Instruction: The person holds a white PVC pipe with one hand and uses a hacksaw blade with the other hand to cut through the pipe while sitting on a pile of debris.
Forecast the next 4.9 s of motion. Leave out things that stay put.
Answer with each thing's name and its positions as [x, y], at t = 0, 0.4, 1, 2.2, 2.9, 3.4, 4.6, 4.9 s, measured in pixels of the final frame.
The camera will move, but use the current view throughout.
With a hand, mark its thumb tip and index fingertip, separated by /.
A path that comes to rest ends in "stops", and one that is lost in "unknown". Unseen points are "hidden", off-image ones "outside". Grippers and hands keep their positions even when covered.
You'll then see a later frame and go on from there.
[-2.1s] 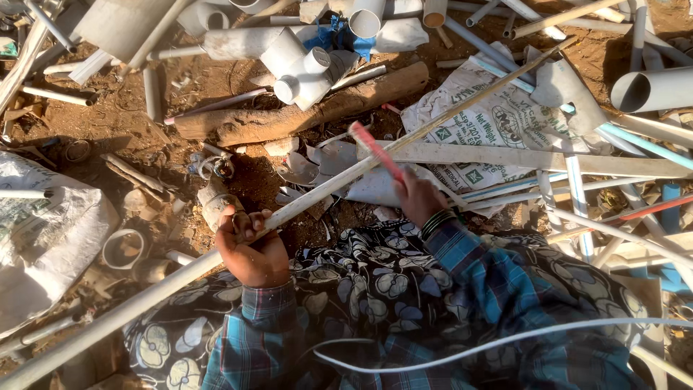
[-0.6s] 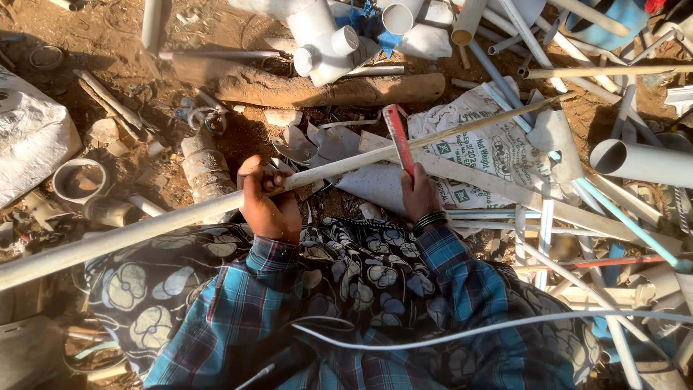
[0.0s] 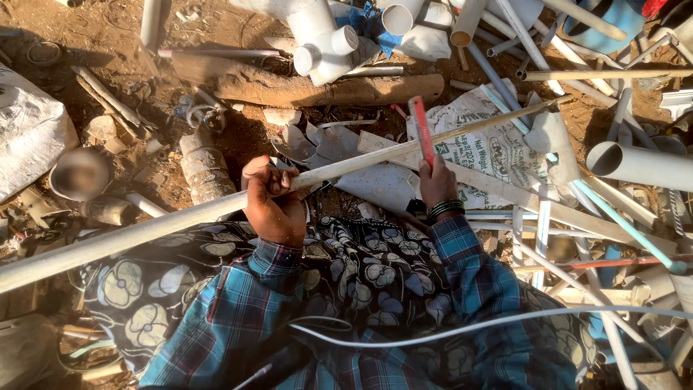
long white PVC pipe: [314, 177] [316, 176] [325, 166] [308, 160] [297, 161] [286, 165] [272, 166] [304, 171]
red hacksaw blade: [423, 132] [436, 131] [416, 121] [363, 144] [385, 139] [324, 151] [436, 156] [461, 137]
left hand: [260, 172]/[262, 162] [265, 170]/[268, 161] [292, 175]/[261, 146] [260, 164]/[269, 142] [278, 149]/[278, 128] [232, 152]/[228, 127] [131, 150]/[165, 155] [54, 201]/[50, 155]
right hand: [420, 155]/[428, 162] [423, 156]/[431, 160] [415, 153]/[417, 156] [371, 178]/[377, 175] [382, 171]/[385, 172] [336, 189]/[345, 179] [430, 184]/[422, 190] [442, 182]/[436, 187]

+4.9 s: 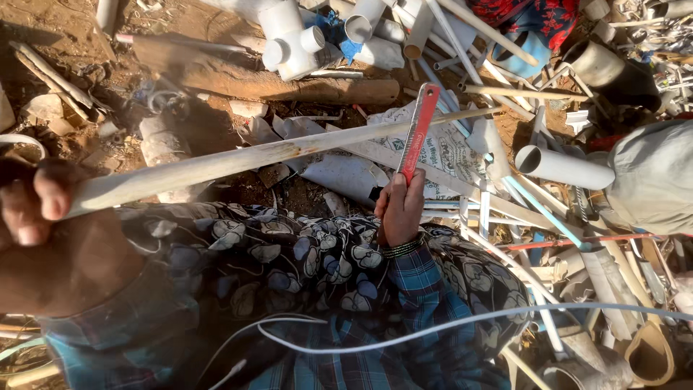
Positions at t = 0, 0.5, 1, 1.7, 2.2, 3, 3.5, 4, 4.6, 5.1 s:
long white PVC pipe: [281, 151] [324, 153] [359, 151] [395, 161] [388, 153] [385, 151] [378, 149] stops
red hacksaw blade: [418, 132] [389, 116] [413, 141] [447, 143] [402, 143] [369, 152] [398, 142] [403, 143] [363, 153] [419, 143]
left hand: outside [214, 124]/[218, 104] [306, 143]/[318, 136] [376, 166]/[365, 128] [346, 157]/[338, 121] [338, 160]/[326, 117] [323, 157]/[309, 125] [316, 147]/[303, 124] [309, 146]/[306, 128] [309, 146]/[311, 128]
right hand: [402, 173]/[396, 178] [389, 161]/[387, 161] [406, 170]/[404, 178] [437, 166]/[429, 175] [402, 177]/[401, 181] [377, 189]/[384, 188] [396, 173]/[395, 178] [393, 170]/[392, 178] [369, 185]/[376, 181] [412, 168]/[408, 178]

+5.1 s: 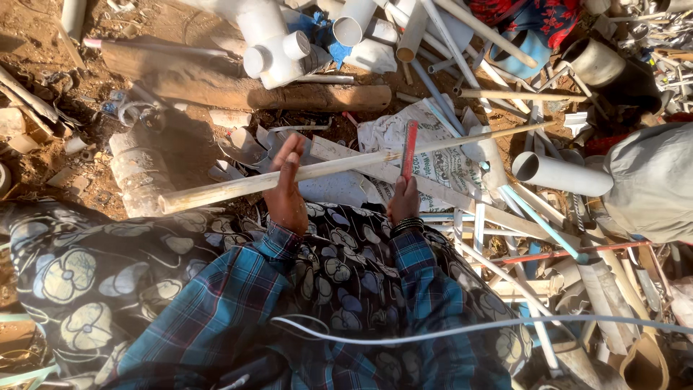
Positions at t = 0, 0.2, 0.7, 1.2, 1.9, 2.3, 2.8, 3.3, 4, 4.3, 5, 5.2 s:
long white PVC pipe: [360, 160] [355, 164] [347, 158] [338, 164] [335, 159] [310, 147] [256, 70] [285, 29] [280, 10] [293, 23] [297, 29] [287, 24]
red hacksaw blade: [408, 151] [330, 168] [339, 161] [382, 145] [323, 154] [324, 143] [383, 90] [407, 74] [427, 73] [331, 56] [367, 38] [385, 45]
left hand: [288, 156]/[292, 136] [280, 156]/[282, 132] [262, 155]/[256, 142] [257, 159]/[257, 152] [249, 153]/[250, 147] [248, 129]/[233, 108] [204, 27]/outside outside outside outside outside outside
right hand: [400, 176]/[397, 187] [354, 199]/[356, 199] [348, 192]/[353, 192] [378, 170]/[379, 176] [342, 181]/[349, 182] [342, 181]/[346, 182] [364, 134]/[369, 128] [387, 108]/[385, 116] [404, 95]/[388, 108] [331, 100]/[335, 87] [360, 107]/[350, 104] [368, 105]/[363, 92]

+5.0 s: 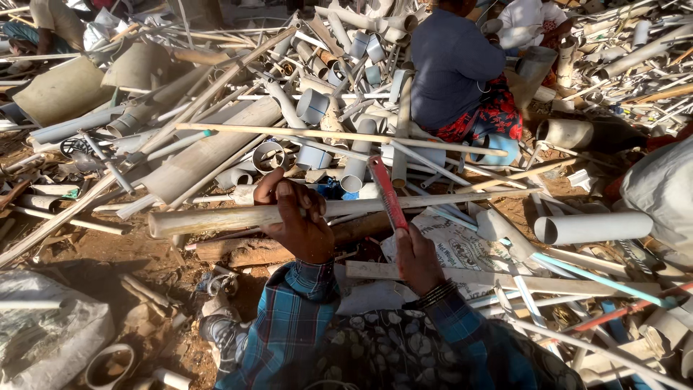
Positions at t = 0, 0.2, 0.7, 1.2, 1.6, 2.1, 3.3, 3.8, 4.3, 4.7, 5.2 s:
long white PVC pipe: [346, 208] [342, 208] [334, 203] [344, 204] [345, 200] [354, 205] [357, 207] [363, 216] [355, 217] [358, 214] [368, 222]
red hacksaw blade: [388, 194] [399, 192] [405, 204] [391, 206] [375, 205] [327, 223] [363, 225] [419, 209] [433, 214] [434, 216] [405, 221]
left hand: [280, 187]/[282, 171] [273, 187]/[275, 176] [251, 177]/[251, 167] [238, 189]/[237, 181] [240, 188]/[237, 177] [252, 200]/[251, 194] [275, 206]/[280, 207] [279, 222]/[289, 225] [264, 223]/[284, 214] [258, 213]/[277, 208] [279, 230]/[302, 227]
right hand: [401, 233]/[395, 234] [405, 229]/[400, 223] [401, 231]/[399, 229] [399, 239]/[403, 230] [383, 239]/[377, 240] [357, 258]/[354, 260] [389, 260]/[380, 256] [420, 243]/[412, 250] [431, 247]/[422, 254] [427, 243]/[417, 250] [416, 252]/[411, 260]

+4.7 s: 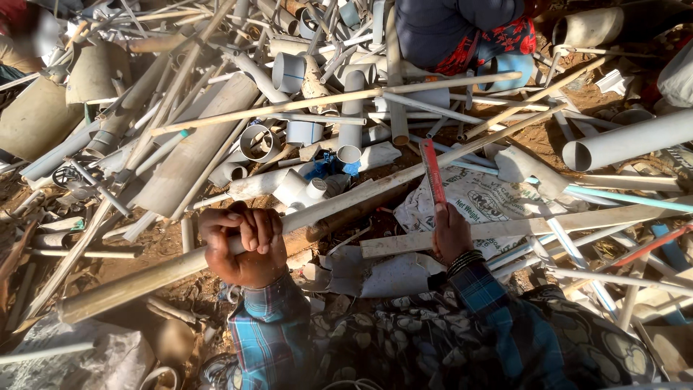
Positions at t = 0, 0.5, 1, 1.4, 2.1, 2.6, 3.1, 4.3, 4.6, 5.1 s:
long white PVC pipe: [330, 206] [341, 216] [345, 210] [343, 220] [337, 231] [339, 225] [340, 236] [336, 243] [337, 237] [338, 233]
red hacksaw blade: [433, 173] [399, 187] [368, 201] [376, 207] [459, 164] [398, 183] [388, 203] [366, 237] [432, 173] [350, 244]
left hand: [212, 234]/[234, 222] [237, 251]/[264, 240] [268, 251]/[295, 242] [278, 261]/[307, 250] [269, 277]/[297, 265] [266, 278]/[291, 265] [277, 288]/[290, 282] [260, 301]/[285, 288] [260, 279]/[281, 271] [258, 274]/[263, 255]
right hand: [428, 206]/[421, 214] [416, 220]/[414, 228] [398, 245]/[397, 240] [414, 242]/[413, 241] [467, 190]/[471, 209] [431, 223]/[431, 224] [432, 240]/[436, 247] [423, 252]/[423, 251] [450, 204]/[451, 215] [401, 278]/[408, 274]

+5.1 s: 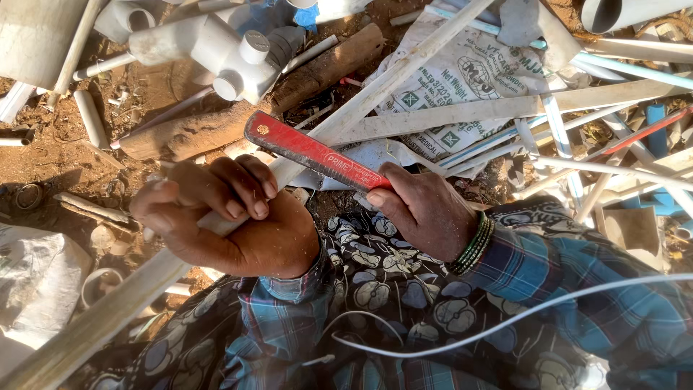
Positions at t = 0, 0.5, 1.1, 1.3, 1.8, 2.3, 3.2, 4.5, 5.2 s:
long white PVC pipe: [303, 152] [313, 159] [353, 141] [349, 141] [323, 167] [295, 146] [291, 172] [301, 151] [294, 147]
red hacksaw blade: [317, 155] [365, 114] [433, 63] [403, 82] [466, 64] [403, 99] [342, 145] [434, 78] [345, 142]
left hand: [173, 231]/[178, 195] [176, 237]/[194, 214] [271, 178]/[296, 162] [261, 186]/[285, 170] [111, 314]/[190, 282] [156, 197]/[171, 184] [73, 296]/[132, 279] [131, 190]/[156, 164] [132, 179]/[159, 155]
right hand: [386, 200]/[392, 192] [407, 151]/[413, 158] [444, 103]/[447, 119] [432, 136]/[438, 140] [473, 101]/[472, 117] [427, 137]/[425, 151] [393, 171]/[398, 172] [444, 116]/[443, 126] [386, 183]/[391, 173]

